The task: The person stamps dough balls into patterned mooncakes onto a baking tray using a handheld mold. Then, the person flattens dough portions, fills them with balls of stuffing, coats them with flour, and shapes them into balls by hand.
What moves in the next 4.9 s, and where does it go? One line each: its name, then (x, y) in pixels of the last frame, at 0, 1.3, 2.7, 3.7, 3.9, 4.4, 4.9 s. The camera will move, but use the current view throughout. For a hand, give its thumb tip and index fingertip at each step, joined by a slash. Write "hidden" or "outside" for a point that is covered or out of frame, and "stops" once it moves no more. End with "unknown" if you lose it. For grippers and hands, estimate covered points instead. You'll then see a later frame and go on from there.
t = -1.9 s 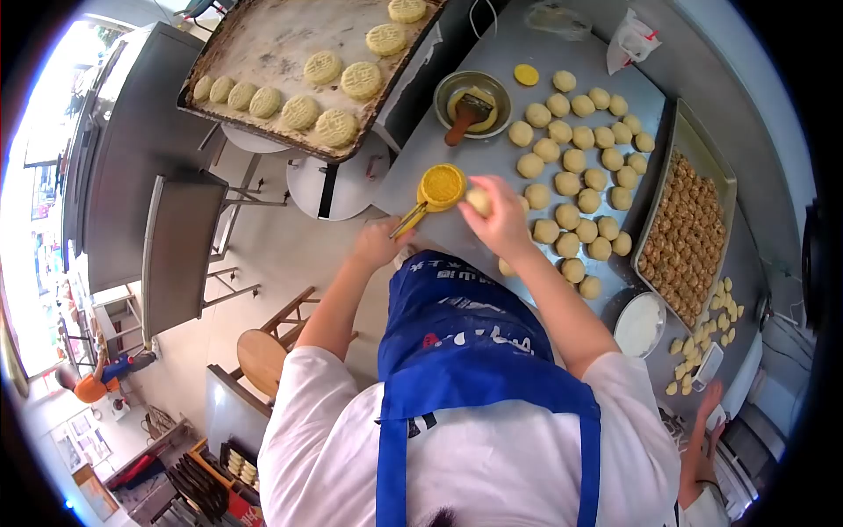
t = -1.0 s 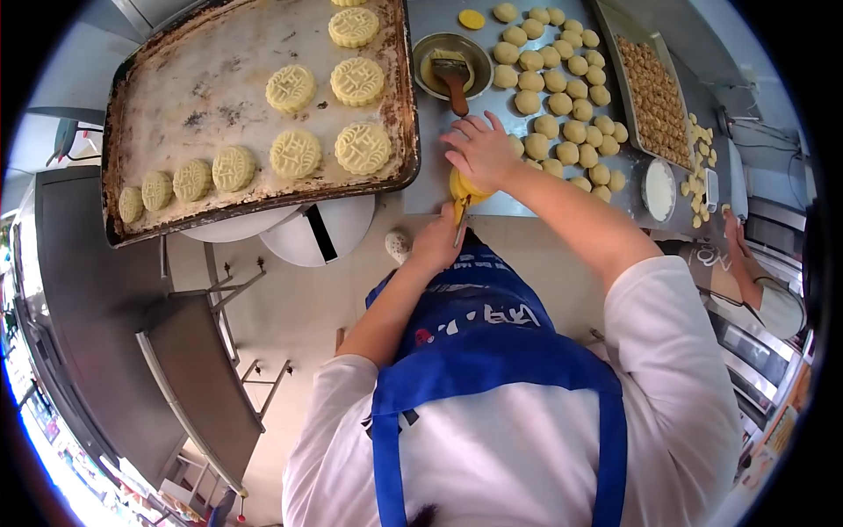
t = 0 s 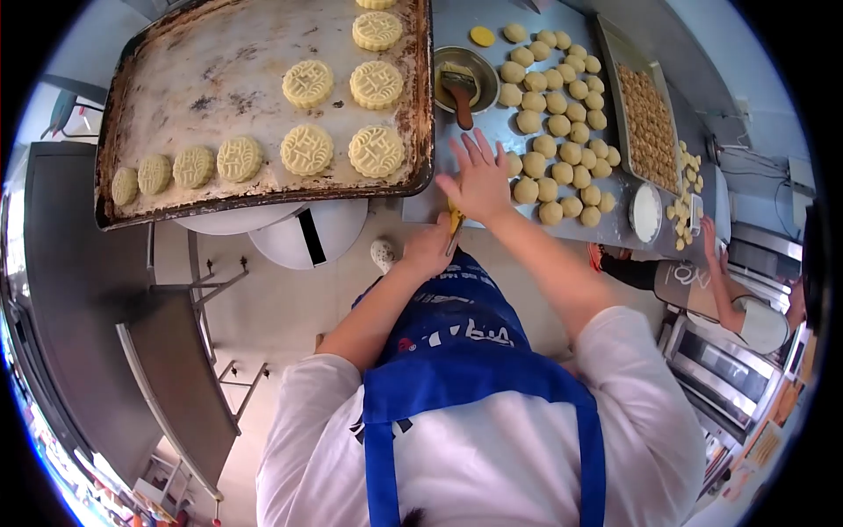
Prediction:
yellow mooncake mold: (457, 208) outside (457, 195) (449, 204) (455, 200) (451, 203) (447, 206)
left hand: (457, 235)/(446, 221) (436, 256)/(432, 228) (435, 252)/(418, 236) stops
right hand: (443, 171)/(460, 133) (369, 70)/(361, 78) (498, 181)/(509, 152) (434, 174)/(432, 150) (434, 168)/(443, 144) (426, 172)/(442, 163) (437, 195)/(447, 188)

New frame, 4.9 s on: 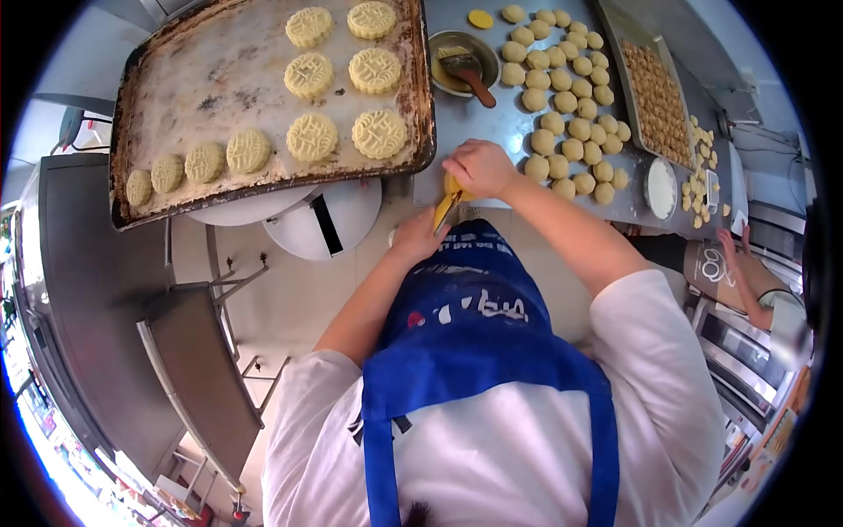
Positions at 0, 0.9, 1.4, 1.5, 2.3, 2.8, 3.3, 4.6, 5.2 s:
yellow mooncake mold: (457, 186) (472, 172) (498, 21) outside (520, 103) (463, 167) (458, 172) (451, 179) (451, 181)
pale dough ball: hidden (470, 166) (429, 110) (419, 97) outside stops
pale dough ball: (536, 167) (536, 167) (536, 167) (536, 167) (539, 170) (541, 171) (474, 168) hidden hidden
left hand: (450, 229)/(433, 219) (453, 229)/(438, 217) (502, 203)/(505, 189) (472, 217)/(474, 199) (476, 223)/(492, 210) (444, 218)/(429, 207) (448, 224)/(432, 211) (447, 222)/(431, 210) (454, 227)/(436, 218)
right hand: (445, 174)/(455, 167) (503, 121)/(490, 130) (481, 99)/(457, 77) (416, 30)/(396, 23) (467, 183)/(436, 153) (537, 180)/(546, 154) (469, 173)/(474, 147) (444, 145)/(454, 147) (433, 149)/(443, 111)

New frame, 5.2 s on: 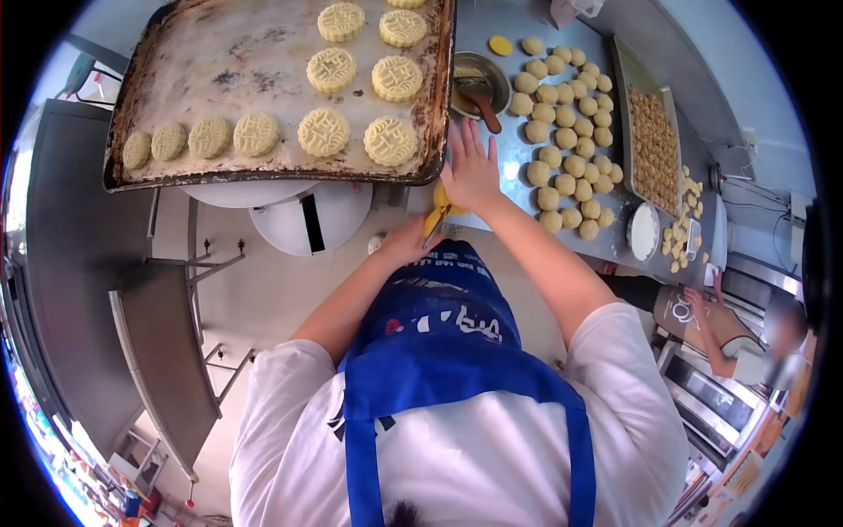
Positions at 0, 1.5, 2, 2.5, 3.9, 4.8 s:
yellow mooncake mold: (447, 198) (243, 55) (519, 222) (472, 200) (462, 204) (463, 197)
left hand: (444, 243)/(427, 232) (386, 276)/(387, 267) (441, 309)/(451, 295) (446, 248)/(433, 234) (450, 239)/(433, 229) (454, 234)/(437, 226)
right hand: (437, 165)/(452, 129) (273, 110)/(281, 110) (450, 303)/(425, 260) (542, 212)/(557, 192) (456, 170)/(467, 134) (467, 179)/(471, 179)

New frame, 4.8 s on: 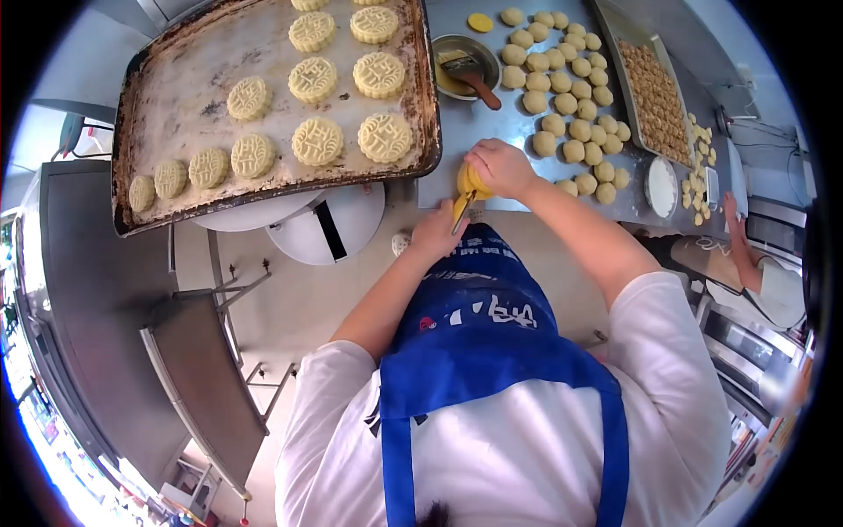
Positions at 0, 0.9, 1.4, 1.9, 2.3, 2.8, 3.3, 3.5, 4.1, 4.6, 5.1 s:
yellow mooncake mold: (472, 180) (474, 183) (484, 180) (565, 104) (228, 14) outside (502, 166) (482, 174) (474, 179) (470, 181) (477, 176)
pale dough ball: hidden hidden (475, 178) (416, 137) (350, 98) (252, 53) stops
pale dough ball: hidden (570, 190) hidden hidden hidden hidden (571, 188) (555, 195) hidden hidden (489, 176)
left hand: (469, 219)/(451, 214) (472, 222)/(452, 213) (477, 230)/(456, 219) (556, 205)/(546, 196) (386, 247)/(390, 237) (403, 226)/(430, 183) (487, 220)/(463, 216) (472, 228)/(454, 223) (471, 217)/(453, 209) stops
right hand: (471, 161)/(475, 161) (457, 153)/(462, 113) (479, 143)/(483, 136) (525, 182)/(498, 164) (258, 68)/(267, 73) (383, 164)/(332, 120) (567, 195)/(577, 164) (551, 208)/(553, 181) (480, 168)/(468, 155) (453, 151)/(451, 124) (449, 138)/(461, 133)

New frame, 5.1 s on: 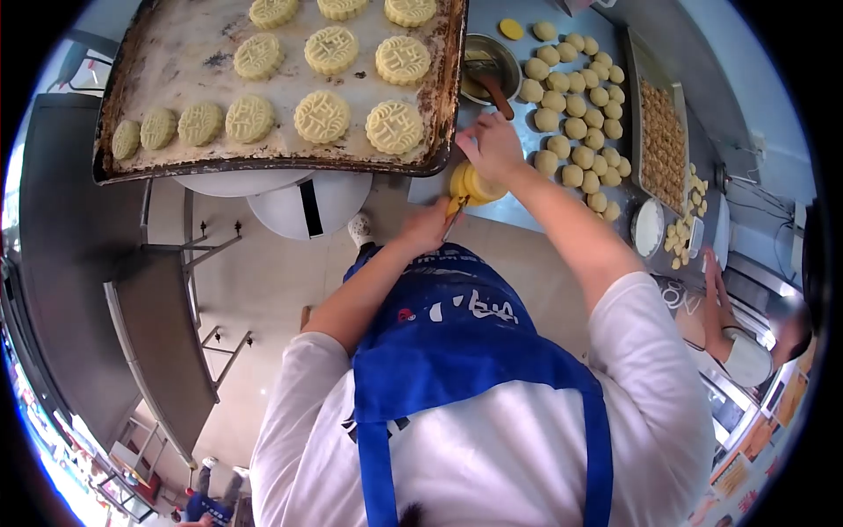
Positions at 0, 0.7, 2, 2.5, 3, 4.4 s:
yellow mooncake mold: (474, 182) (459, 185) outside outside (528, 168) (469, 186)
pale dough ball: (485, 183) hidden hidden outside stops
pale dough ball: (576, 209) (576, 209) (576, 209) (576, 209) (576, 209) (476, 189)
left hand: (459, 216)/(445, 212) (461, 217)/(448, 207) (426, 238)/(425, 224) (391, 229)/(394, 207) (501, 229)/(483, 231) (459, 215)/(443, 210)
right hand: (457, 140)/(469, 136) (459, 152)/(468, 147) outside outside (566, 209)/(584, 188) (462, 152)/(463, 121)

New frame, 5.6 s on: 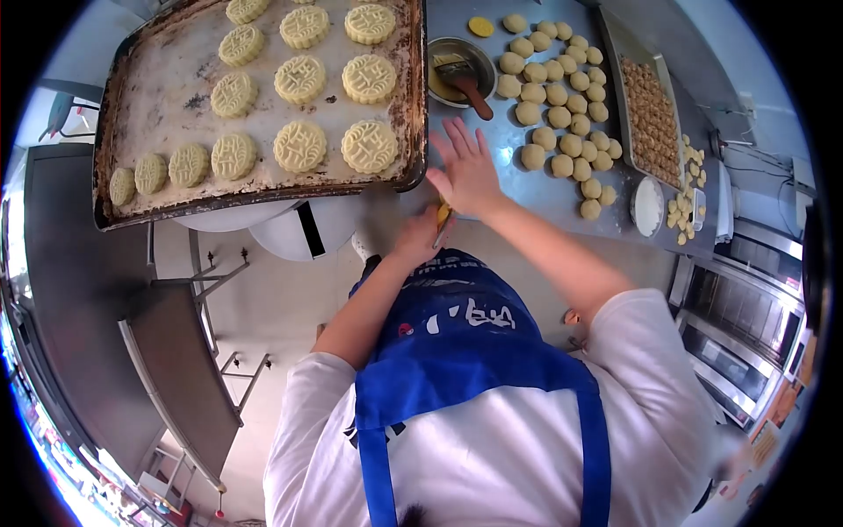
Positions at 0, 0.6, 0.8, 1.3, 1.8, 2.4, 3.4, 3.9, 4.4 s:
yellow mooncake mold: (445, 207) (458, 192) (495, 177) (277, 22) (122, 113) (479, 173) (461, 198) stops
pale dough ball: hidden hidden (486, 161) (345, 128) (176, 122) (181, 112) stops
pale dough ball: (590, 208) (590, 208) (590, 208) (590, 208) (590, 208) (590, 208) (472, 196) (469, 197) (465, 198)
left hand: (453, 221)/(438, 212) (441, 244)/(427, 232) (474, 246)/(469, 237) (387, 262)/(393, 234) (251, 297)/(257, 281) (474, 245)/(459, 243) (450, 243)/(435, 226) (450, 241)/(433, 228) (445, 230)/(435, 212)
right hand: (428, 170)/(435, 135) (459, 146)/(462, 138) (516, 210)/(503, 229) (298, 146)/(282, 129) (157, 172)/(166, 169) (550, 199)/(559, 188) (480, 193)/(473, 182) (452, 169)/(454, 160) (429, 158)/(437, 139)

